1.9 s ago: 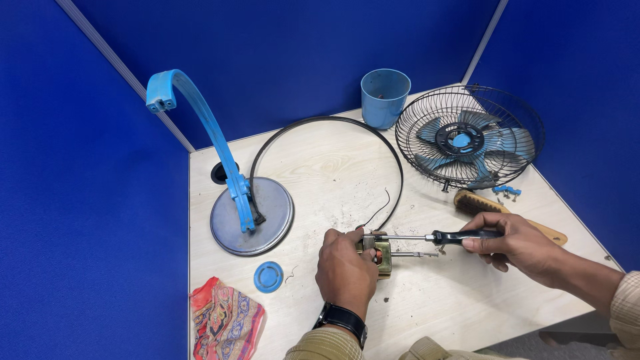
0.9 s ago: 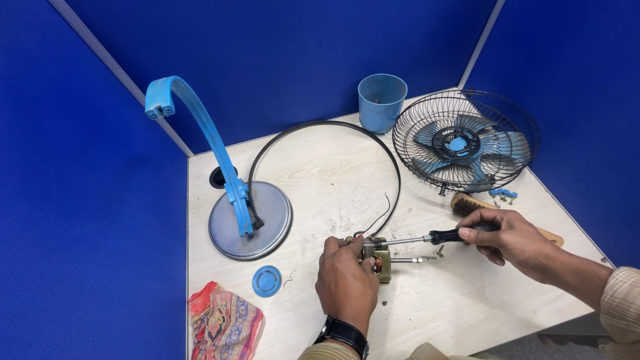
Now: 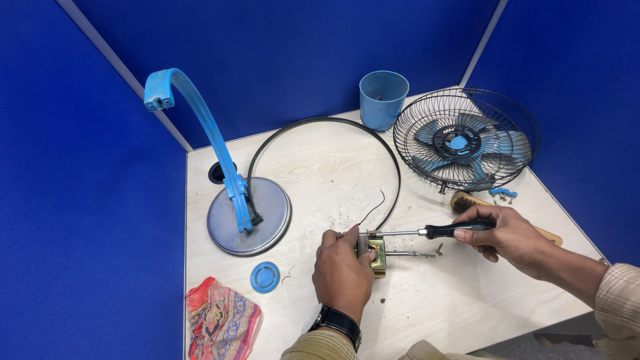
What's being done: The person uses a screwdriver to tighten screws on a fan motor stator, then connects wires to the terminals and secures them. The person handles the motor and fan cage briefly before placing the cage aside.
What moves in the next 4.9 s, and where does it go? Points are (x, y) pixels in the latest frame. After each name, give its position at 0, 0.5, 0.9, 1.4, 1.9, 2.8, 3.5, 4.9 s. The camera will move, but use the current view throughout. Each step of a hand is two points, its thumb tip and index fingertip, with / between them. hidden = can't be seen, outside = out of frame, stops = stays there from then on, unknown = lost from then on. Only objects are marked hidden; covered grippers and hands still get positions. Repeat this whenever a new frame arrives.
black-handled screwdriver: (435, 231) (439, 236) (436, 238) (436, 236) (437, 241) (440, 246) (438, 234) (467, 233)
left hand: (373, 256)/(355, 230) (377, 259)/(358, 237) (374, 253)/(354, 236) (393, 285)/(354, 237) (394, 288)/(356, 238) (395, 289)/(358, 237) (395, 289)/(358, 237) (393, 274)/(347, 228)
right hand: (452, 232)/(458, 232) (458, 231)/(462, 237) (453, 238)/(456, 242) (452, 235)/(457, 236) (454, 234)/(458, 242) (463, 243)/(463, 241) (458, 229)/(456, 227) (487, 257)/(495, 241)

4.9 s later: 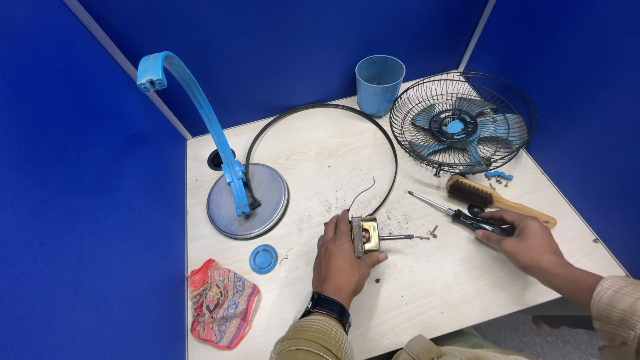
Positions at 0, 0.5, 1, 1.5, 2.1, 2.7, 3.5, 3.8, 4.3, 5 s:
brass-colored fan motor: (363, 236) (357, 245) (380, 245) (393, 204) (348, 226) (374, 226) (374, 241) (377, 241) (374, 243) (370, 251)
left hand: (386, 257)/(342, 213) (328, 247)/(330, 239) (303, 237)/(309, 233) (318, 234)/(305, 226) (321, 210)/(340, 219) (368, 255)/(343, 209) (366, 232)/(360, 218) (365, 230)/(365, 219) (362, 231)/(363, 222) (358, 231)/(350, 230)
right hand: (481, 241)/(489, 226) (374, 270)/(360, 205) (386, 252)/(369, 223) (413, 192)/(383, 201) (377, 234)/(373, 201) (373, 263)/(383, 198) (396, 236)/(390, 208) (395, 229)/(391, 224) (388, 241)/(393, 223) (376, 271)/(386, 227)

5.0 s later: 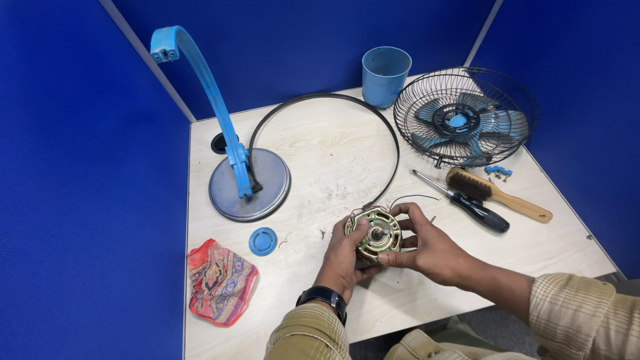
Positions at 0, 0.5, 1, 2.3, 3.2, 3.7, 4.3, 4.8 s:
brass-colored fan motor: (373, 237) (376, 233) (382, 207) (333, 229) (341, 222) (360, 217) (326, 215) (316, 222)
black wire fan cage half: (465, 117) (465, 117) (465, 117) (473, 116) (359, 166) (367, 199) (467, 81) (479, 116)
left hand: (362, 217)/(354, 216) (351, 204)/(364, 215) (351, 170)/(364, 197) (308, 201)/(323, 220) (320, 193)/(333, 211) (335, 187)/(350, 206) (299, 195)/(322, 201) (280, 208)/(304, 211)
right hand: (378, 257)/(390, 214) (389, 232)/(385, 206) (393, 204)/(386, 190) (515, 151)/(505, 159) (453, 163)/(449, 165) (454, 174)/(453, 179) (507, 144)/(500, 149) (520, 149)/(518, 158)

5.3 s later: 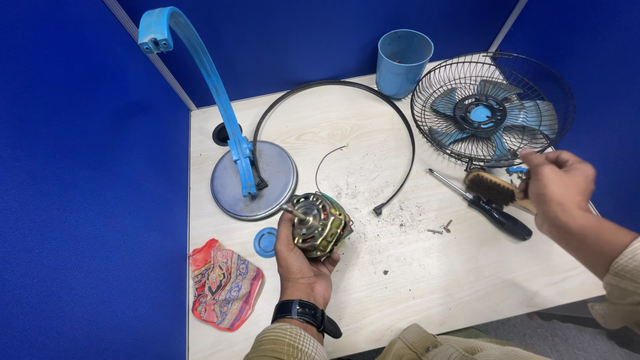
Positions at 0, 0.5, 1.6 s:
brass-colored fan motor: (319, 225) (329, 219) (431, 196)
left hand: (287, 207)/(311, 209) (344, 211)/(310, 197) (431, 218)/(427, 151)
right hand: (525, 150)/(530, 162) (491, 229)/(503, 216) (435, 195)/(411, 186)

